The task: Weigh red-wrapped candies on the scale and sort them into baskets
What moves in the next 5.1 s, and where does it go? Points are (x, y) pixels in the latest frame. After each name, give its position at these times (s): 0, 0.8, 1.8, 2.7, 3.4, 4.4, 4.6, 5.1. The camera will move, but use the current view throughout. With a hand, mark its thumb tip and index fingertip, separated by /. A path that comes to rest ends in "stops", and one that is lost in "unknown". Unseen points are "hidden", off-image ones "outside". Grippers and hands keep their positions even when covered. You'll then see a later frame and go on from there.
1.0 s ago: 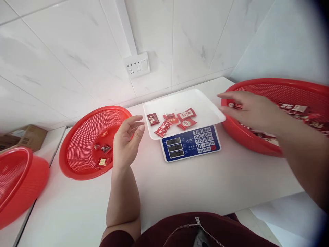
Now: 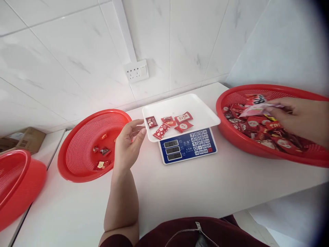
red plastic basket: (95, 145) (95, 145) (95, 145) (76, 136) (62, 139) hidden hidden hidden
red plastic basket: (19, 187) (19, 187) (19, 187) (19, 187) (19, 187) (96, 157) (104, 154) (102, 152)
pink wrapped candy: (256, 110) (231, 132) (225, 139) (201, 171) (196, 171) (199, 173) (198, 173) (195, 174)
red candy with black-and-white print: (260, 100) (172, 116) stops
left hand: (145, 129)/(143, 122) (143, 129)/(141, 121) (168, 136)/(163, 123) (77, 160)/(63, 155) (62, 164)/(48, 173) unknown
right hand: (264, 110)/(260, 107) (227, 133)/(224, 135) (227, 139)/(219, 143) (200, 165)/(196, 170) (197, 165)/(192, 169) (201, 166)/(196, 170) (201, 166)/(195, 170) (198, 168)/(192, 172)

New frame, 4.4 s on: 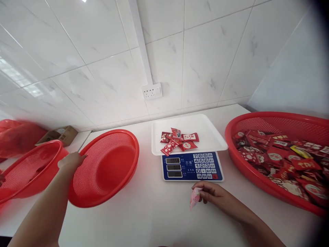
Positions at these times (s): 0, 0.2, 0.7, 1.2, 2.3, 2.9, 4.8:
small dark red candy: (166, 137) (166, 137) (160, 138) (154, 139) hidden hidden hidden
red polka-dot candy: (169, 148) (169, 148) (169, 148) (169, 148) (151, 133) (107, 146) (107, 146)
small red candy: (176, 141) (176, 141) (172, 135) (157, 129) hidden (114, 152) hidden
pink wrapped candy: (195, 198) (194, 197) (191, 197) (189, 198) (188, 196) (188, 194) (173, 136)
right hand: (197, 190)/(193, 193) (197, 190)/(192, 193) (194, 191)/(189, 194) (192, 193)/(187, 195) (191, 192)/(187, 194) (192, 190)/(188, 193) (248, 144)/(242, 131)

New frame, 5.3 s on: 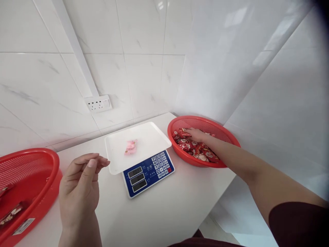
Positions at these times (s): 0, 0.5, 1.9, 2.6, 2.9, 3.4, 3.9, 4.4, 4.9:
red packet with black character: hidden hidden (114, 149) (104, 149) (104, 149) (113, 151) (108, 152) (129, 153) (125, 162)
red packet with white circle: hidden hidden (116, 169) (105, 170) (105, 171) (111, 174) (108, 175) (111, 172) (121, 177)
narrow red candy with white label: hidden hidden hidden (136, 159) (136, 157) (136, 157) (132, 151) (131, 152) (129, 153)
yellow wrapped candy: hidden hidden (147, 162) (154, 159) (149, 149) (137, 145) stops
left hand: (94, 160)/(96, 156) (110, 160)/(111, 157) (108, 151)/(113, 151) (93, 152)/(101, 150) (94, 152)/(101, 151) (106, 153)/(111, 154) (103, 154)/(108, 154) (106, 153)/(108, 149) (119, 156)/(119, 160)

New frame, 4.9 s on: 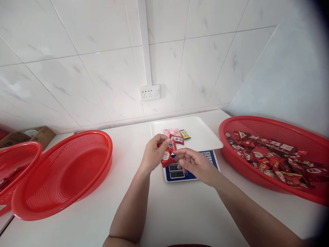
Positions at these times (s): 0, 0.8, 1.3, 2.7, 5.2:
red packet with white circle: (167, 158) (195, 159) (196, 159) (188, 147) (188, 147)
left hand: (171, 139)/(169, 143) (162, 137)/(162, 131) (157, 133)/(159, 129) (123, 134)/(135, 124) (172, 142)/(171, 137)
right hand: (177, 159)/(173, 153) (198, 163)/(197, 159) (199, 162)/(196, 158) (207, 164)/(203, 164) unknown

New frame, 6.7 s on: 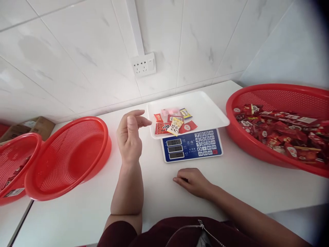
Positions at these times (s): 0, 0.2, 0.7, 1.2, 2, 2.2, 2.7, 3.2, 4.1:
red plastic basket: (68, 158) (68, 158) (68, 158) (68, 158) (106, 129) (112, 126) stops
red packet with black character: (162, 128) (162, 128) (162, 128) (162, 128) (162, 128) (162, 128) (165, 124) (134, 114) (97, 139)
small orange-red candy: (158, 118) (158, 118) (158, 118) (160, 118) hidden hidden hidden hidden (105, 142)
left hand: (130, 116)/(144, 113) (143, 114)/(152, 113) (154, 121)/(154, 117) (163, 120)/(159, 115) (144, 129)/(141, 121) (167, 128)/(162, 114) (168, 132)/(167, 118) (139, 120)/(136, 113) (179, 124)/(178, 111)
right hand: (175, 176)/(186, 184) (173, 175)/(186, 182) (177, 181)/(179, 186) (180, 183)/(176, 185) stops

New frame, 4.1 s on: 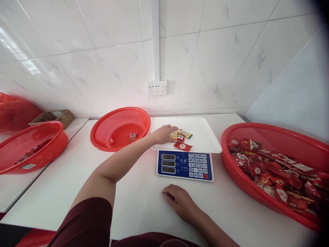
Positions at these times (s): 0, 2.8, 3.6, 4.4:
handful of red candies: hidden hidden (268, 140) (174, 134)
left hand: (176, 141)/(179, 129) (163, 142)/(163, 128) (165, 145)/(168, 136) (129, 129)/(131, 126)
right hand: (166, 195)/(162, 196) (228, 144)/(237, 136) (254, 128)/(260, 127) (174, 129)/(172, 122)

